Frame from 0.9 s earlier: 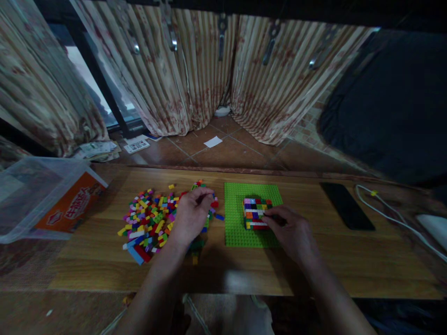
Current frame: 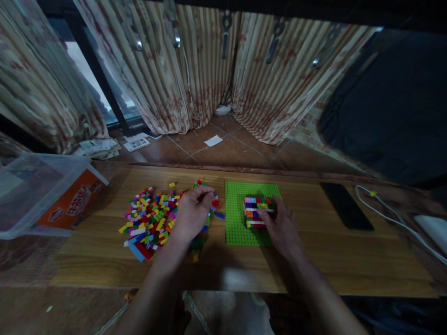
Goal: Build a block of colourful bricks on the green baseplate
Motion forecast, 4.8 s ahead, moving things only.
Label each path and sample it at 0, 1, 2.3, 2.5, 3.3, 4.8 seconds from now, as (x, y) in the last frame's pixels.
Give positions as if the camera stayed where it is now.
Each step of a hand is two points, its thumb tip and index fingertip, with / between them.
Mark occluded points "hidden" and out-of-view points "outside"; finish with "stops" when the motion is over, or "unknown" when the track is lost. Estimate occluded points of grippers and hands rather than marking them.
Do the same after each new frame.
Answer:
left hand: (214, 194)/(217, 193) (177, 181)/(180, 181) (189, 182)/(189, 181) (187, 183)/(188, 181) (168, 182)/(171, 180) (157, 182)/(156, 179)
right hand: (261, 208)/(271, 197) (243, 220)/(239, 212) (208, 234)/(203, 226) (210, 233)/(203, 224) (209, 232)/(201, 230) (208, 227)/(202, 231)

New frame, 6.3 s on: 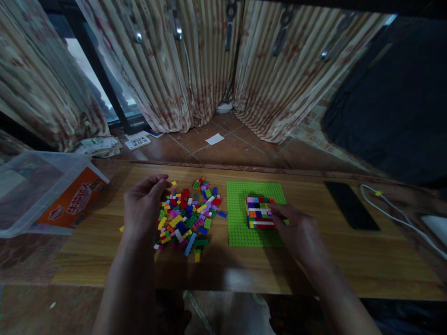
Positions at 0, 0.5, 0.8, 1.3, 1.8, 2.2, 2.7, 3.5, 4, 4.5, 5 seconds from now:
left hand: (169, 180)/(169, 179) (170, 180)/(171, 179) (171, 181)/(171, 179) (172, 181)/(171, 179) (173, 181)/(172, 179) (173, 181)/(172, 179) (173, 181)/(172, 179) (174, 181)/(174, 180) (172, 181)/(172, 180) (156, 181)/(158, 179) (149, 182)/(152, 180)
right hand: (274, 214)/(265, 208) (273, 214)/(266, 207) (272, 214)/(265, 208) (272, 212)/(265, 208) (273, 214)/(266, 208) (279, 209)/(277, 207) (272, 208)/(276, 207) (271, 208)/(274, 207) (276, 206)/(277, 205) (239, 219)/(235, 216) (181, 245)/(176, 238)

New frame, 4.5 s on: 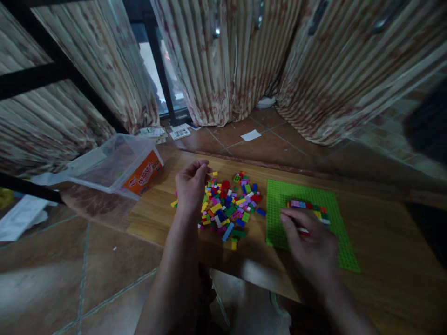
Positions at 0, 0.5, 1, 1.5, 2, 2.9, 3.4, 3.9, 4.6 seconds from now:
small white brick: hidden (219, 225) (227, 218) hidden hidden (215, 216) (326, 212) (323, 219) (321, 219)
left hand: (210, 167)/(211, 165) (204, 166)/(205, 165) (199, 166)/(202, 165) (198, 166)/(200, 165) (198, 166)/(200, 166) (203, 166)/(202, 164) (211, 166)/(209, 164) (220, 168)/(219, 166) (222, 168)/(220, 167)
right hand: (285, 218)/(280, 214) (222, 228)/(218, 221) (229, 219)/(224, 215) (227, 221)/(224, 221) (216, 221)/(212, 219) (217, 218)/(215, 222) (328, 213)/(323, 211) (325, 221)/(323, 222) (321, 219)/(323, 218)

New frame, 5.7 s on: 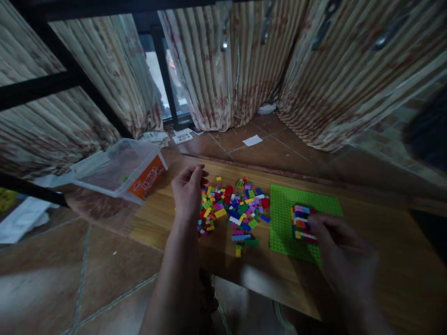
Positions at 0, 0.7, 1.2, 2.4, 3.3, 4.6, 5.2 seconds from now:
left hand: (204, 168)/(206, 168) (189, 169)/(191, 168) (188, 170)/(191, 168) (191, 170)/(193, 170) (238, 177)/(237, 176) (299, 232)/(300, 223) (300, 233)/(301, 222)
right hand: (311, 219)/(311, 220) (212, 227)/(207, 224) (212, 226)/(205, 224) (211, 220)/(208, 221) (281, 218)/(273, 213) (324, 227)/(325, 229) (326, 226)/(328, 229)

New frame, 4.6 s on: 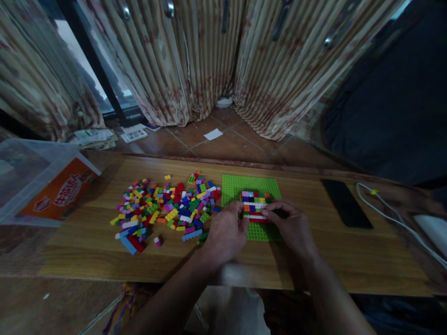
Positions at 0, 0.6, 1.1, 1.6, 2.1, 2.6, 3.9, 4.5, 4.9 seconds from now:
small pink brick: hidden hidden hidden hidden hidden hidden (135, 202) (210, 202) (278, 203)
left hand: (244, 219)/(246, 209) (245, 219)/(246, 209) (246, 222)/(246, 210) (234, 207)/(241, 203) (179, 182)/(189, 177) (134, 182)/(143, 170) (140, 177)/(152, 168) (145, 178)/(156, 171) (225, 198)/(233, 197)
right hand: (262, 209)/(265, 210) (264, 208)/(267, 210) (278, 195)/(276, 202) (248, 201)/(250, 204) (207, 212)/(211, 210) (127, 191)/(122, 191) (137, 201)/(133, 205) unknown

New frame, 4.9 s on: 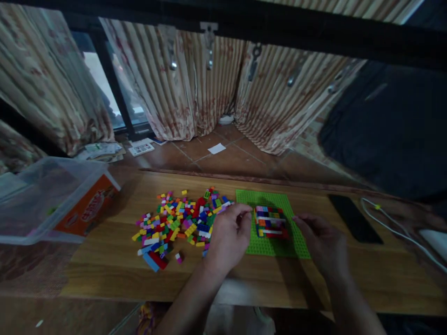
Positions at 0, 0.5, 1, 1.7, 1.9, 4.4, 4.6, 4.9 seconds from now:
small pink brick: (294, 218) (286, 223) (281, 223) (278, 222) (277, 222) hidden hidden hidden
left hand: (247, 213)/(254, 212) (259, 225)/(260, 218) (261, 229)/(262, 222) (261, 230)/(261, 222) (261, 230)/(261, 223) (239, 214)/(243, 208) (202, 200)/(207, 195) (157, 201)/(161, 195)
right hand: (294, 219)/(294, 218) (290, 226)/(285, 226) (285, 225)/(280, 224) (282, 218)/(284, 218) (281, 218)/(282, 219) unknown

